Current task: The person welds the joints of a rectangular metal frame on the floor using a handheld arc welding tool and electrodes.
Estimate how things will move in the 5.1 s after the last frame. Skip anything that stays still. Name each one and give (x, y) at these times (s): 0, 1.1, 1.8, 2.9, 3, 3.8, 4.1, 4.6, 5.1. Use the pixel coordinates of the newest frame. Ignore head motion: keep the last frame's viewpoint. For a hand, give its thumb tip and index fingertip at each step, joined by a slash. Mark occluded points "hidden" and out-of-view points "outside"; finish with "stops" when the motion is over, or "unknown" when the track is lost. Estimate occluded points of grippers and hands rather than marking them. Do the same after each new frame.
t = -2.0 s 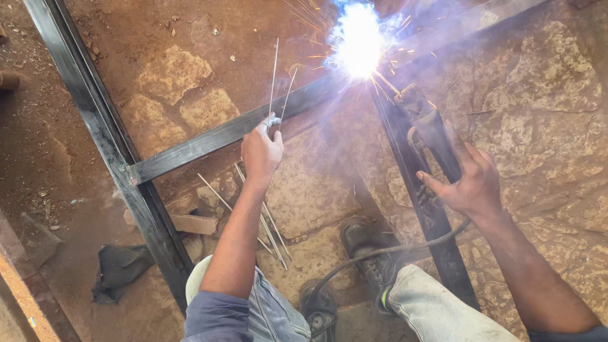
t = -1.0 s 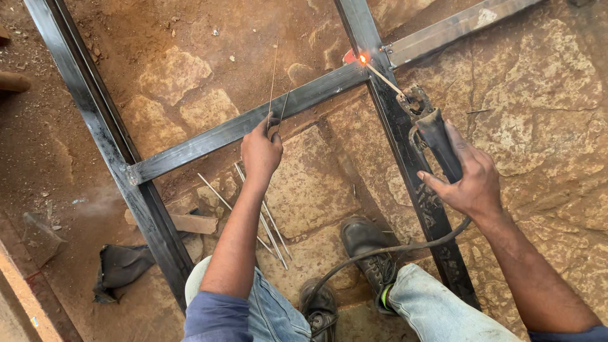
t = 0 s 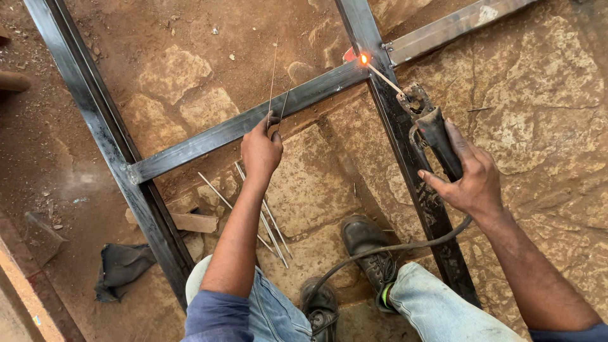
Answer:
black welding electrode holder with rod: (433, 130) (434, 129) (437, 130) (457, 118) (458, 119) (443, 121) (441, 123) stops
thin bent filler wire: (271, 100) (272, 99) hidden (341, 116) (351, 115) (360, 126) stops
left hand: (277, 133)/(274, 116) (275, 133)/(275, 115) (276, 131)/(275, 116) (373, 130)/(373, 132) (382, 128)/(382, 129) (394, 129)/(394, 128) (396, 128)/(396, 127) stops
right hand: (422, 176)/(451, 121) (423, 176)/(451, 122) (422, 173)/(449, 119) (436, 165)/(475, 108) (437, 167)/(476, 109) (428, 168)/(460, 111) (428, 170)/(458, 112) stops

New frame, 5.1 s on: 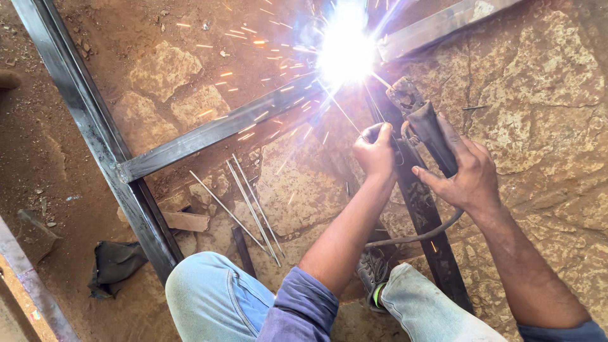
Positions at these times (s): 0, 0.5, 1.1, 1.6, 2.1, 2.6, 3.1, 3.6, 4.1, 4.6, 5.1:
black welding electrode holder with rod: (426, 125) (428, 126) (424, 126) (427, 128) (424, 127) (441, 124) (436, 121) (433, 122) (427, 123) stops
thin bent filler wire: (351, 123) (350, 125) (349, 123) (351, 122) (350, 122) (338, 108) (347, 122) (356, 123) (359, 124) (359, 122) (354, 119)
left hand: (387, 125)/(387, 125) (385, 128)/(385, 128) (384, 125)/(383, 125) (385, 125)/(381, 123) (385, 123)/(380, 120) (358, 126)/(354, 121) (382, 128)/(379, 123) (392, 117)/(388, 113) (395, 118)/(391, 113) (396, 116)/(392, 113) (388, 120)/(383, 117)
right hand: (415, 173)/(441, 113) (419, 174)/(445, 118) (415, 173)/(440, 114) (417, 174)/(444, 116) (415, 174)/(440, 115) (425, 171)/(458, 116) (418, 169)/(453, 114) (418, 172)/(450, 116) (416, 174)/(444, 117) (416, 172)/(439, 114) (417, 174)/(445, 118)

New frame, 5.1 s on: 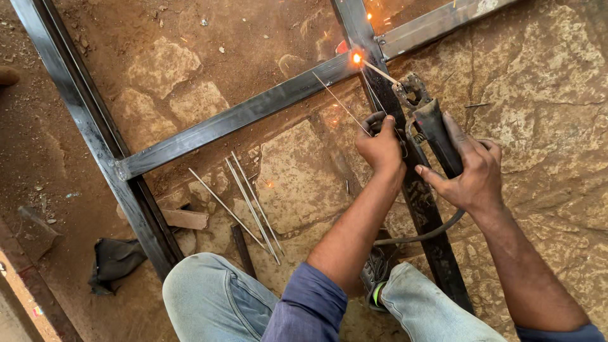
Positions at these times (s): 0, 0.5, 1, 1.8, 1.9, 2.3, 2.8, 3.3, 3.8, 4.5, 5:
black welding electrode holder with rod: (430, 123) (429, 121) (431, 125) (427, 125) (428, 126) (432, 126) (427, 127) (426, 127) (426, 123) (428, 121) (458, 101)
thin bent filler wire: (354, 117) (352, 115) (345, 114) (340, 111) (341, 112) (337, 113) (337, 114) (335, 111) (319, 117) (312, 140) (316, 130)
left hand: (390, 118)/(384, 115) (387, 119)/(380, 116) (378, 123)/(371, 123) (374, 124)/(363, 128) (374, 124)/(363, 127) (366, 128)/(354, 126) (362, 129)/(348, 128) (364, 127)/(357, 125) (352, 137)/(349, 138) (340, 165)/(338, 157) (350, 157)/(349, 149)
right hand: (419, 173)/(448, 116) (418, 172)/(446, 113) (419, 173)/(447, 117) (418, 174)/(445, 117) (418, 173)/(445, 117) (422, 174)/(450, 120) (420, 175)/(445, 121) (420, 176)/(444, 121) (419, 172)/(445, 118) (418, 168)/(444, 115) (438, 151)/(480, 99)

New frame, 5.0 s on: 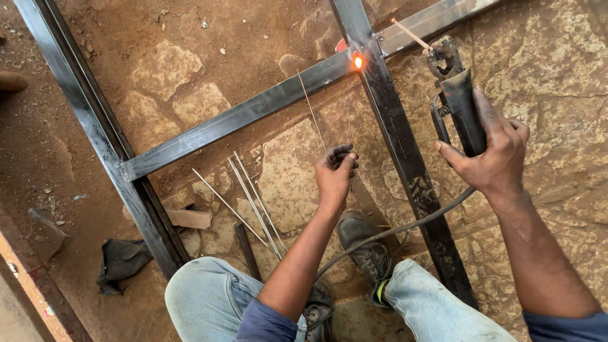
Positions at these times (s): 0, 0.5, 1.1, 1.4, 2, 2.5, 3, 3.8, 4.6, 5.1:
black welding electrode holder with rod: (459, 95) (432, 97) stops
thin bent filler wire: (317, 127) (273, 118) (302, 121) (301, 122) (298, 120) (299, 120) (300, 122) (298, 121) (292, 119) (292, 121)
left hand: (352, 154)/(351, 146) (298, 148)/(299, 138) (316, 158)/(318, 148) (316, 158)/(317, 147) (315, 157)/(315, 148) (314, 158)/(315, 151) (315, 157)/(315, 153) (316, 156)/(314, 148) (309, 157)/(310, 151) (309, 158)/(309, 152)
right hand: (440, 146)/(480, 93) (422, 146)/(456, 90) (419, 148)/(448, 93) (418, 149)/(447, 94) (422, 150)/(452, 94) (420, 151)/(450, 95) (420, 151)/(450, 96) (419, 148)/(448, 94) (420, 150)/(452, 97) (420, 148)/(453, 95)

